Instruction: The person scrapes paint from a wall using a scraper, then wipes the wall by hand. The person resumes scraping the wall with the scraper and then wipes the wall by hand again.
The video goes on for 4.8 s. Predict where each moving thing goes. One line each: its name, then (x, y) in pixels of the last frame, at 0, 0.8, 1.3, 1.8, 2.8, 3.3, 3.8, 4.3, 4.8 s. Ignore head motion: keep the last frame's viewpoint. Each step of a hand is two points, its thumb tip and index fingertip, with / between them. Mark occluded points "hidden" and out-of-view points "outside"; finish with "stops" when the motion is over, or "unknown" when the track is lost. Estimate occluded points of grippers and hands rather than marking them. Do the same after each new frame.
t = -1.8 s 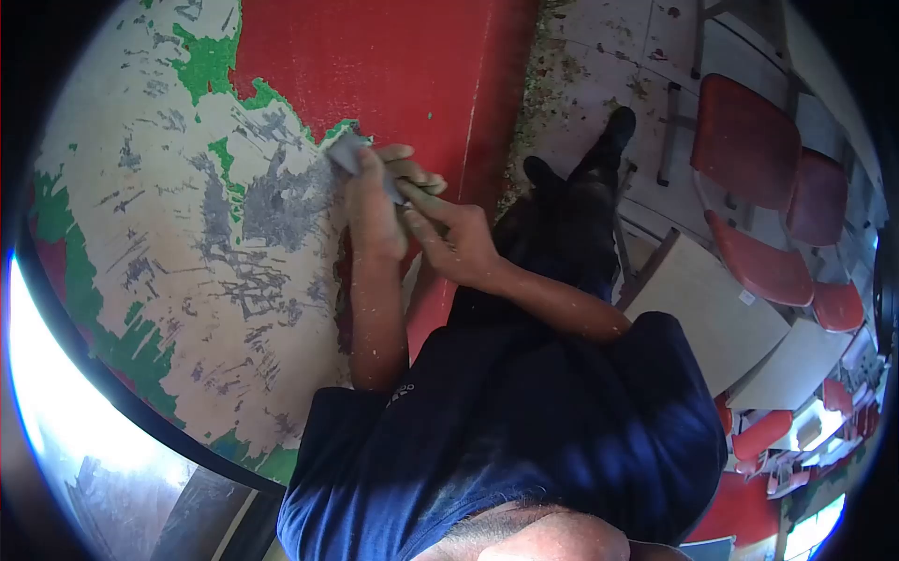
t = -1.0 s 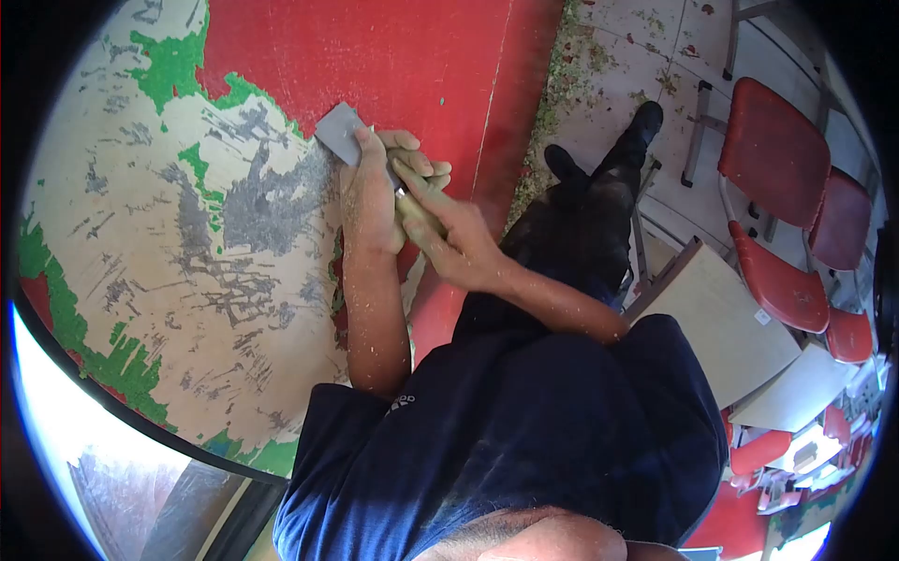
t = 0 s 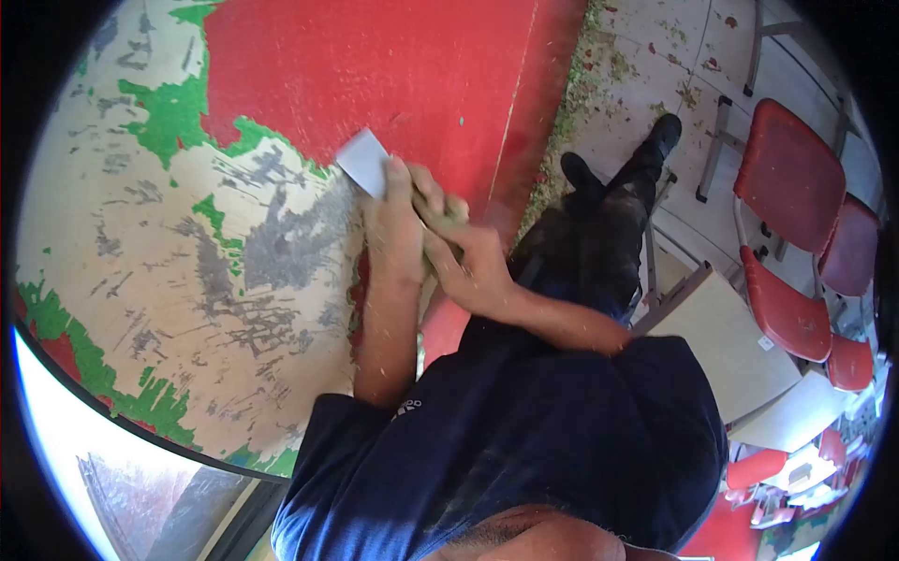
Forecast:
metal paint scraper: (375, 171) (376, 194) (353, 165) (359, 180) (365, 136) (390, 159) (387, 175) (375, 188) (359, 176)
left hand: (389, 154)/(426, 184) (383, 171)/(420, 198) (372, 155)/(407, 180) (368, 161)/(408, 186) (389, 135)/(423, 166) (402, 146)/(436, 173) (406, 157)/(435, 181) (392, 169)/(424, 190) (379, 156)/(408, 172)
right hand: (431, 238)/(419, 207) (430, 242)/(422, 229) (417, 231)/(411, 223) (425, 238)/(407, 216) (424, 206)/(412, 176) (441, 212)/(430, 199) (441, 223)/(428, 214) (439, 238)/(424, 229) (429, 226)/(416, 222)

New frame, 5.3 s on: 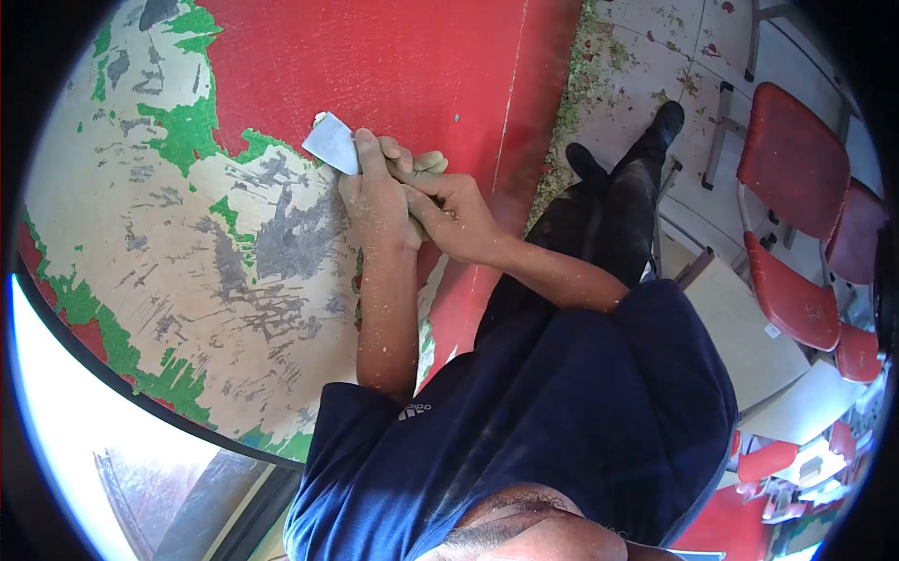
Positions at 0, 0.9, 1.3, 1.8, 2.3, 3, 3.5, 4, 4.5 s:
metal paint scraper: (344, 151) (805, 132) hidden (791, 41) (803, 51) hidden hidden (453, 176) (401, 167)
left hand: (367, 134)/(391, 151) (502, 219)/(498, 194) (368, 197)/(336, 175) (497, 158)/(487, 134) outside unknown
right hand: (415, 206)/(403, 206) (808, 180)/(798, 136) unknown

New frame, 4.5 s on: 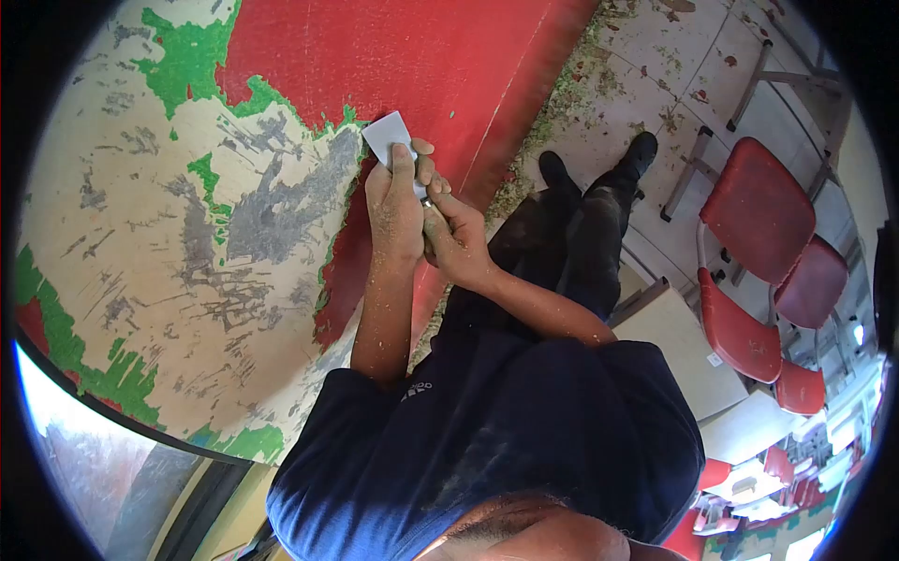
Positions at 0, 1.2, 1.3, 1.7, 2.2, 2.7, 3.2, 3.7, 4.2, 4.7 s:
metal paint scraper: (398, 156) (384, 154) (378, 127) (379, 141) (372, 146) (371, 150) (372, 122) (380, 145) (379, 151) (363, 115)
left hand: (396, 142)/(427, 154) (392, 130)/(419, 146) (389, 125)/(418, 141) (389, 126)/(417, 142) (390, 128)/(417, 144) (393, 138)/(420, 160) (391, 110)/(421, 138) (399, 132)/(425, 159) (397, 131)/(424, 158) (384, 107)/(414, 131)
right hand: (425, 217)/(415, 195) (422, 204)/(410, 178) (423, 199)/(410, 176) (422, 200)/(411, 181) (428, 196)/(416, 180) (422, 203)/(409, 192) (426, 211)/(412, 204) (432, 196)/(418, 181) (431, 200)/(419, 191) (421, 170)/(410, 163)

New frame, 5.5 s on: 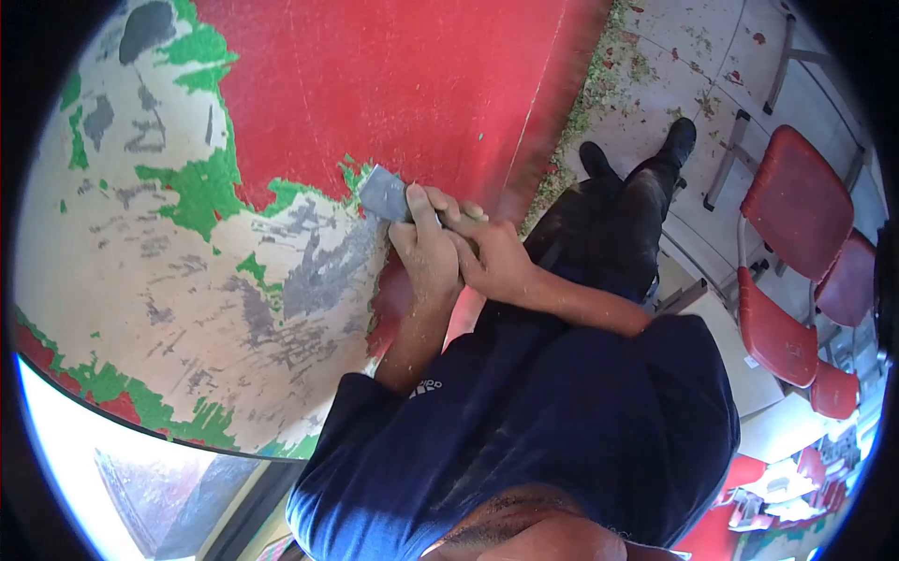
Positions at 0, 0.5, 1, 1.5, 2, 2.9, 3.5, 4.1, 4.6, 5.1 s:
metal paint scraper: (396, 202) (386, 214) (391, 222) (387, 222) (363, 191) (389, 224) (377, 217) (393, 231) (383, 209) (381, 203)
left hand: (410, 194)/(440, 213) (401, 203)/(432, 219) (397, 202)/(428, 218) (402, 203)/(429, 219) (382, 180)/(418, 202) (392, 206)/(424, 221) (396, 209)/(429, 220) (399, 210)/(435, 224) (398, 201)/(432, 217) (398, 186)/(430, 203)
right hand: (452, 241)/(444, 235) (448, 250)/(436, 244) (444, 254)/(432, 242) (444, 257)/(437, 256) (431, 238)/(426, 239) (444, 252)/(438, 260) (440, 257)/(440, 266) (453, 262)/(449, 267) (451, 244)/(449, 252) (445, 241)/(443, 255)

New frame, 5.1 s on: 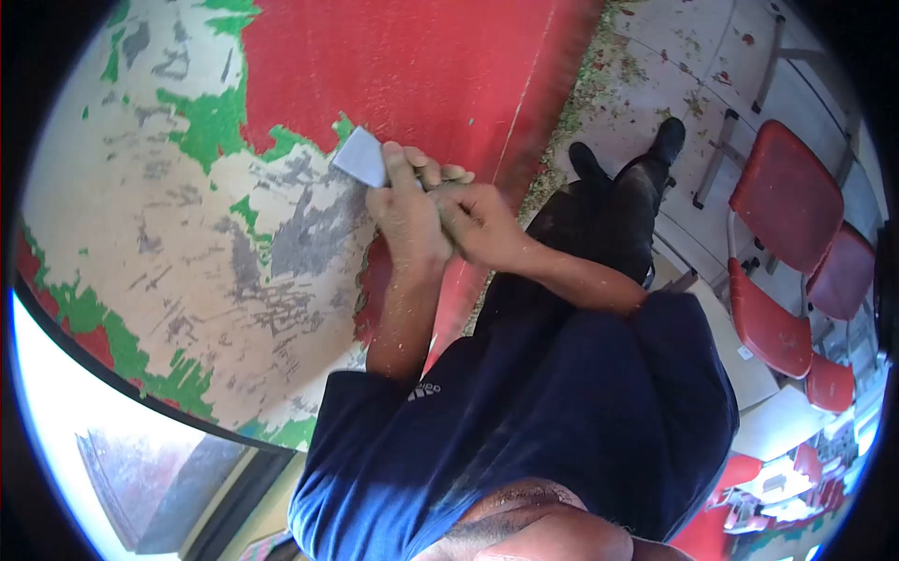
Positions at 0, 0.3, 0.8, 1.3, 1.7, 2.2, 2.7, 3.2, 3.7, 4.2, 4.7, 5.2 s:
metal paint scraper: (374, 165) (373, 140) (388, 153) (386, 174) (377, 152) (379, 159) (380, 160) (383, 176) (385, 174) (379, 162) (370, 162) (363, 174)
left hand: (391, 148)/(421, 165) (391, 132)/(423, 150) (404, 137)/(433, 156) (400, 155)/(431, 175) (388, 146)/(419, 162) (399, 143)/(429, 160) (392, 138)/(426, 152) (394, 157)/(423, 176) (393, 160)/(424, 180) (392, 148)/(425, 165) (382, 145)/(416, 160) (368, 169)/(406, 184)
right hand: (434, 205)/(432, 221) (433, 192)/(429, 214) (446, 189)/(442, 205) (443, 212)/(439, 232) (434, 190)/(430, 213) (446, 186)/(440, 213) (439, 197)/(433, 221) (435, 215)/(431, 229) (442, 216)/(440, 226) (447, 202)/(438, 210) (439, 195)/(434, 205) (424, 224)/(425, 231)

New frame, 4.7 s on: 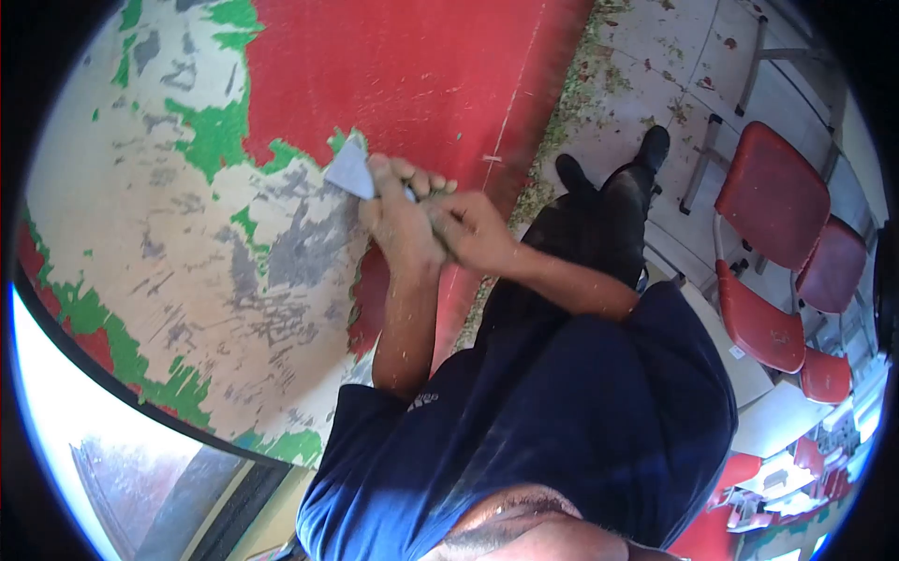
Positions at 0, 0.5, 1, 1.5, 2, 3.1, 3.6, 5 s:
metal paint scraper: (362, 177) (356, 188) (434, 138) (820, 169) (637, 43) (366, 174) stops
left hand: (374, 160)/(407, 174) (361, 183)/(397, 197) (419, 225)/(359, 153) (444, 153)/(416, 106) (417, 153)/(450, 108) (359, 167)/(402, 176) (374, 167)/(412, 187) (369, 156)/(409, 174)
right hand: (429, 208)/(424, 218) (415, 235)/(416, 242) (472, 170)/(446, 179) (817, 220)/(779, 167) (650, 118)/(613, 77) (407, 216)/(399, 204) (424, 225)/(417, 211) (419, 211)/(413, 203)

